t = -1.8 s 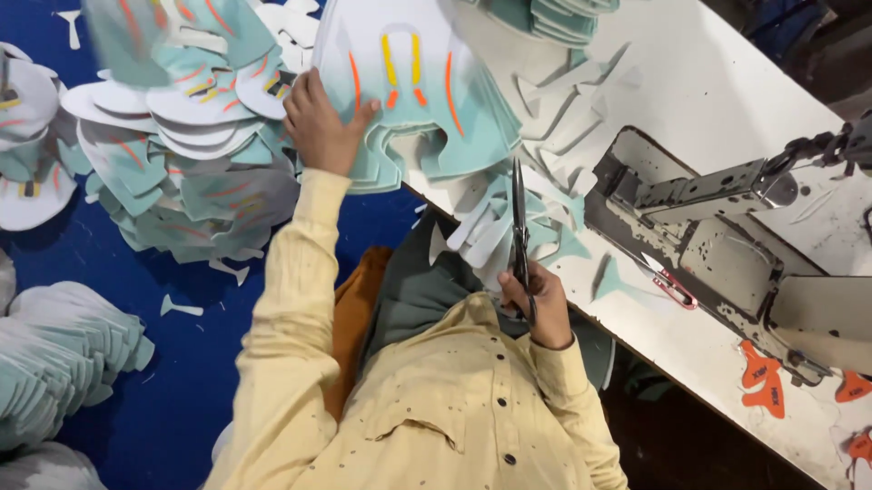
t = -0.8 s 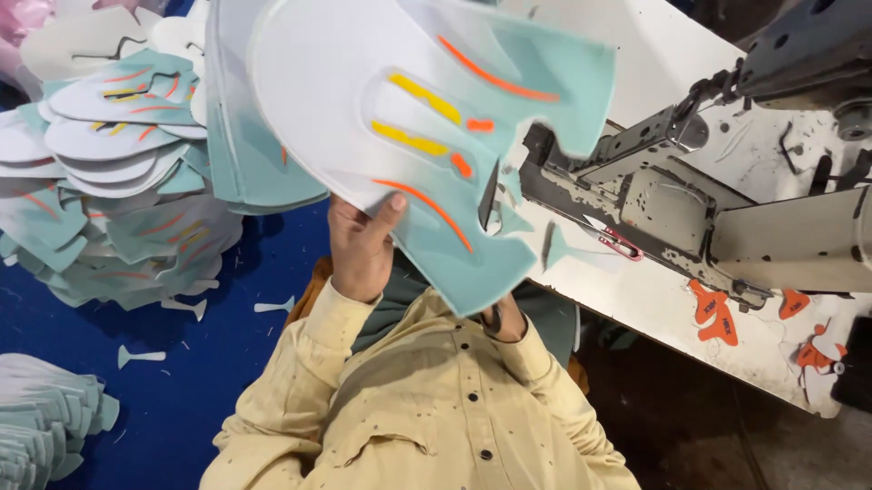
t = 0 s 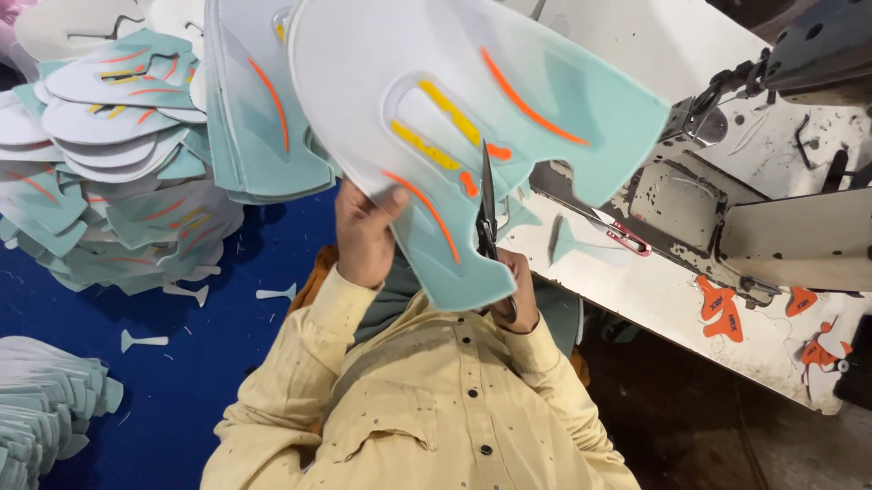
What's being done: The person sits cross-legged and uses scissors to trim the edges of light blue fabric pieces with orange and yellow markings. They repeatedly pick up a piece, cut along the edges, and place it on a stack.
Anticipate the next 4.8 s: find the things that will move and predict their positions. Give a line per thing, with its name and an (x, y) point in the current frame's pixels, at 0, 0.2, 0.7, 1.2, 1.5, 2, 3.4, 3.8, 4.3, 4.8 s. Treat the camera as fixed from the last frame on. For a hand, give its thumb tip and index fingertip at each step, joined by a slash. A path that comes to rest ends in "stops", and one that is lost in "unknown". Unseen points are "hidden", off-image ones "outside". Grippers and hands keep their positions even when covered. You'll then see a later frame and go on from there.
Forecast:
black scissors: (488, 225) (496, 227) (498, 221) (491, 235) (487, 240) (485, 235) (476, 245) (477, 236) stops
light blue and white fabric piece: (439, 129) (459, 128) (456, 136) (469, 135) (472, 143) (473, 149) (466, 186) (471, 187) (478, 198) (478, 203)
left hand: (403, 191)/(396, 159) (410, 191)/(397, 150) (415, 199)/(401, 165) (402, 165)/(390, 116) (403, 169)/(392, 116) (407, 175)/(397, 120) (416, 183)/(404, 132) (420, 187)/(409, 141) (424, 174)/(417, 135) (427, 184)/(421, 143)
right hand: (474, 277)/(470, 275) (481, 271)/(468, 262) (500, 270)/(483, 247) (479, 278)/(484, 287) (478, 285)/(477, 284) (484, 283)/(475, 289) (461, 287)/(466, 297) (463, 278)/(464, 282) (471, 276)/(457, 275) (468, 283)/(461, 277)

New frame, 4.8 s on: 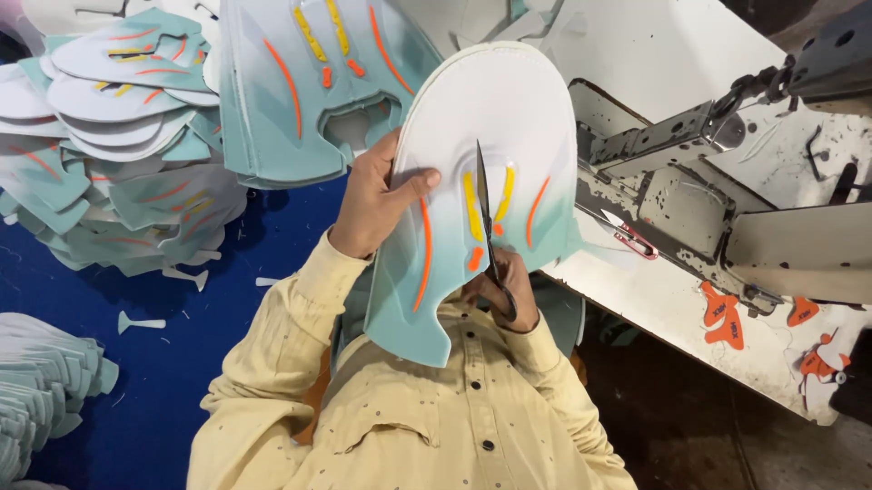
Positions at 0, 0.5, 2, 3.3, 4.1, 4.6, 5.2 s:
black scissors: (488, 234) (488, 230) (487, 187) (500, 191) (511, 201) (495, 194) (484, 225)
light blue and white fabric piece: (489, 199) (491, 206) (526, 187) (514, 182) (509, 233) (477, 241) (19, 41)
left hand: (439, 177)/(435, 135) (428, 162)/(427, 145) (432, 184)/(431, 141) (455, 190)/(457, 173) (455, 213)/(459, 190) (439, 212)/(449, 177) (214, 72)/(165, 50)
right hand: (472, 279)/(465, 273) (469, 271)/(466, 257) (482, 280)/(476, 279) (498, 256)/(488, 232) (508, 266)/(496, 241) (498, 261)/(493, 238) (471, 260)/(475, 267)

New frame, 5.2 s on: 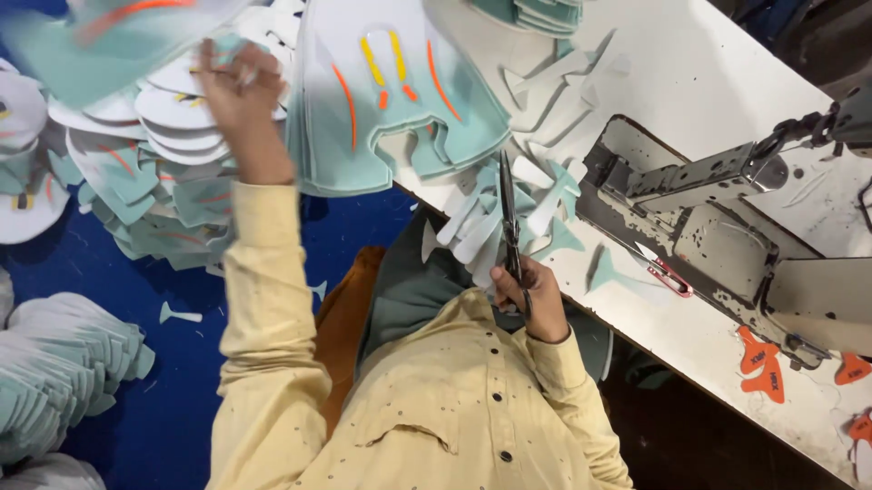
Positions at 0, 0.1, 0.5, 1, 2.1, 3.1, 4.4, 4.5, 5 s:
black scissors: (511, 238) (509, 238) (513, 233) (508, 268) (521, 234) (514, 248) (511, 252) (517, 248) (538, 198)
light blue and white fabric piece: (123, 30) (159, 33) (211, 53) stops
light blue and white fabric piece: (386, 61) (386, 61) (388, 47) (437, 55) (510, 127) (525, 167) (531, 207) (534, 209) (548, 218)
left hand: (277, 71)/(235, 49) (344, 98)/(290, 75) (373, 107)/(304, 64) (399, 167)/(380, 132) (444, 187)/(446, 168) (459, 189)/(457, 173) (473, 199)/(475, 158) (475, 203)/(478, 158) (489, 191)/(490, 157)
right hand: (495, 271)/(498, 278) (494, 270)/(497, 278) (495, 270)/(497, 279) (491, 285)/(485, 277) (514, 296)/(497, 278) (498, 290)/(502, 299) (492, 287)/(489, 286) (496, 288)/(494, 289) (512, 283)/(509, 252)

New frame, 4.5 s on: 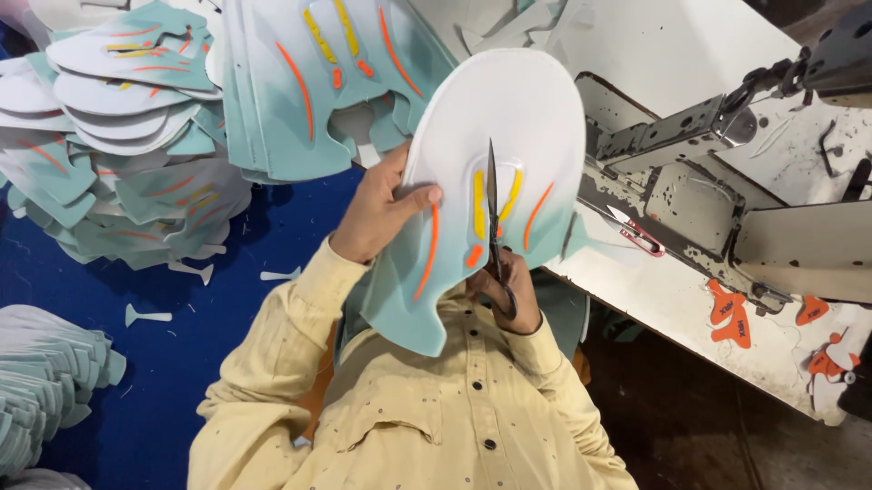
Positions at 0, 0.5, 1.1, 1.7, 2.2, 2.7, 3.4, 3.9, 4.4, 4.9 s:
black scissors: (493, 231) (510, 178) (499, 157) (503, 164) (506, 179) (504, 175) (501, 168) (516, 186) (516, 196) (509, 186)
light blue and white fabric piece: (496, 200) (514, 205) (524, 189) (534, 179) (538, 191) (530, 172) (509, 164) (517, 209) (510, 229) (475, 235)
left hand: (442, 192)/(441, 143) (455, 179)/(453, 142) (441, 195)/(431, 152) (445, 202)/(439, 169) (451, 204)/(442, 166) (462, 203)/(457, 158) (455, 190)/(459, 168) (468, 220)/(474, 197) (465, 225)/(471, 206) (439, 215)/(455, 184)
right hand: (475, 275)/(474, 276) (491, 268)/(486, 235) (473, 262)/(473, 230) (479, 274)/(471, 267) (496, 281)/(492, 266) (476, 272)/(475, 247) (499, 270)/(497, 255) (508, 283)/(505, 271) (508, 287)/(505, 280) (510, 288)/(507, 284)

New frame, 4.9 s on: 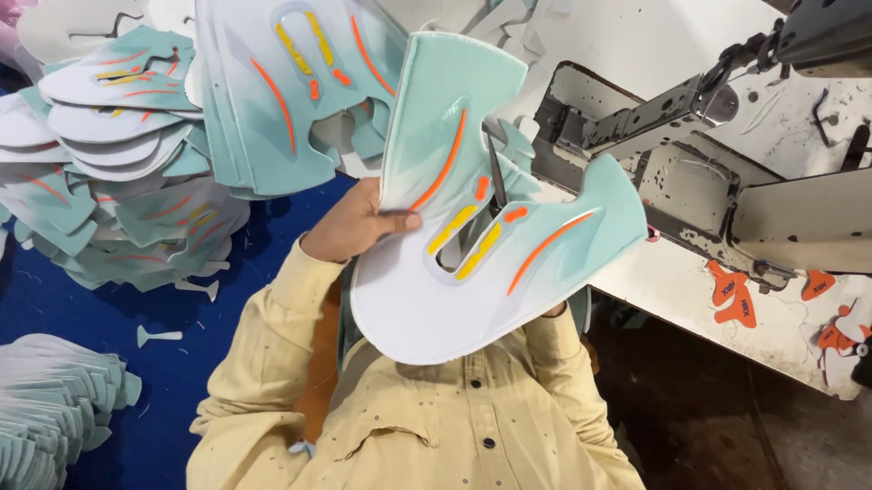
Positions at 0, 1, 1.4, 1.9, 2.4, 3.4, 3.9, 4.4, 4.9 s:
black scissors: (496, 188) (490, 262) (464, 227) (475, 220) (493, 291) (487, 239) (476, 241) (471, 245) (460, 239)
light blue and white fabric piece: (466, 240) (407, 186) outside (30, 159) stops
light blue and white fabric piece: (308, 45) (308, 45) (308, 45) (285, 76) (327, 109) (427, 151) (437, 161) (442, 184) (425, 175)
left hand: (420, 225)/(435, 192) (331, 212)/(320, 182) (257, 90)/(182, 63) (290, 110)/(234, 94) (354, 198)/(355, 181) (389, 198)/(383, 169) (389, 187)/(380, 151) (395, 201)/(391, 160) (388, 156)/(373, 119)
right hand: (504, 290)/(501, 286) (461, 257)/(460, 262) (453, 268)/(462, 278) (462, 262)/(470, 271) (474, 299)/(463, 273) (484, 288)/(483, 287) (468, 287)/(474, 293) (463, 286)/(465, 287) (454, 284)/(454, 292)

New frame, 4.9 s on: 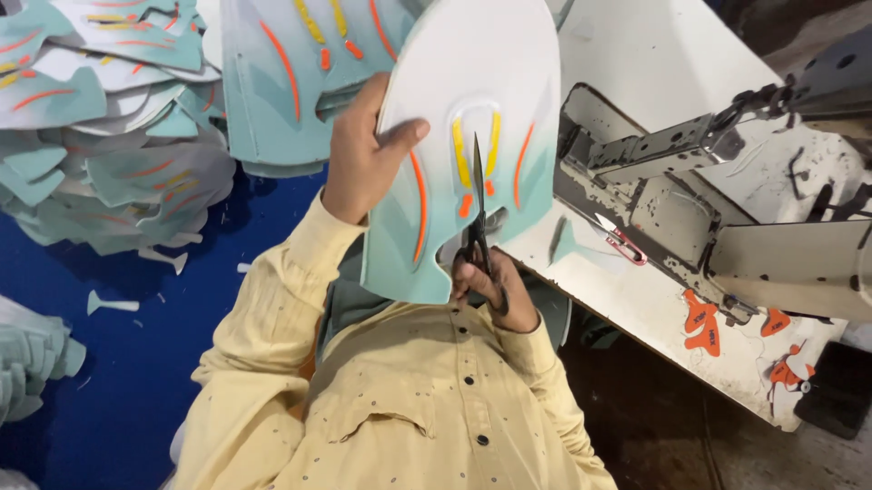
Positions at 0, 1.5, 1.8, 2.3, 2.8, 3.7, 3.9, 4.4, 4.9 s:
black scissors: (478, 225) (500, 162) (493, 164) (513, 155) (505, 175) (503, 166) (499, 161) (516, 195) (512, 205)
light blue and white fabric piece: (477, 150) (512, 203) (513, 203) (547, 177) (551, 186) (520, 150) (518, 148) (524, 204) (517, 222)
left hand: (428, 128)/(417, 88) (443, 165)/(445, 126) (439, 166)/(436, 120) (450, 192)/(450, 152) (457, 199)/(453, 162) (474, 191)/(471, 168) (459, 165)/(458, 142) (476, 199)/(477, 177) (468, 210)/(474, 193)
right hand: (468, 269)/(463, 277) (470, 255)/(457, 230) (485, 242)/(454, 230) (480, 261)/(468, 253) (479, 267)/(473, 272) (504, 264)/(493, 248) (515, 269)/(501, 253) (518, 254)/(492, 234) (526, 255)/(491, 233)

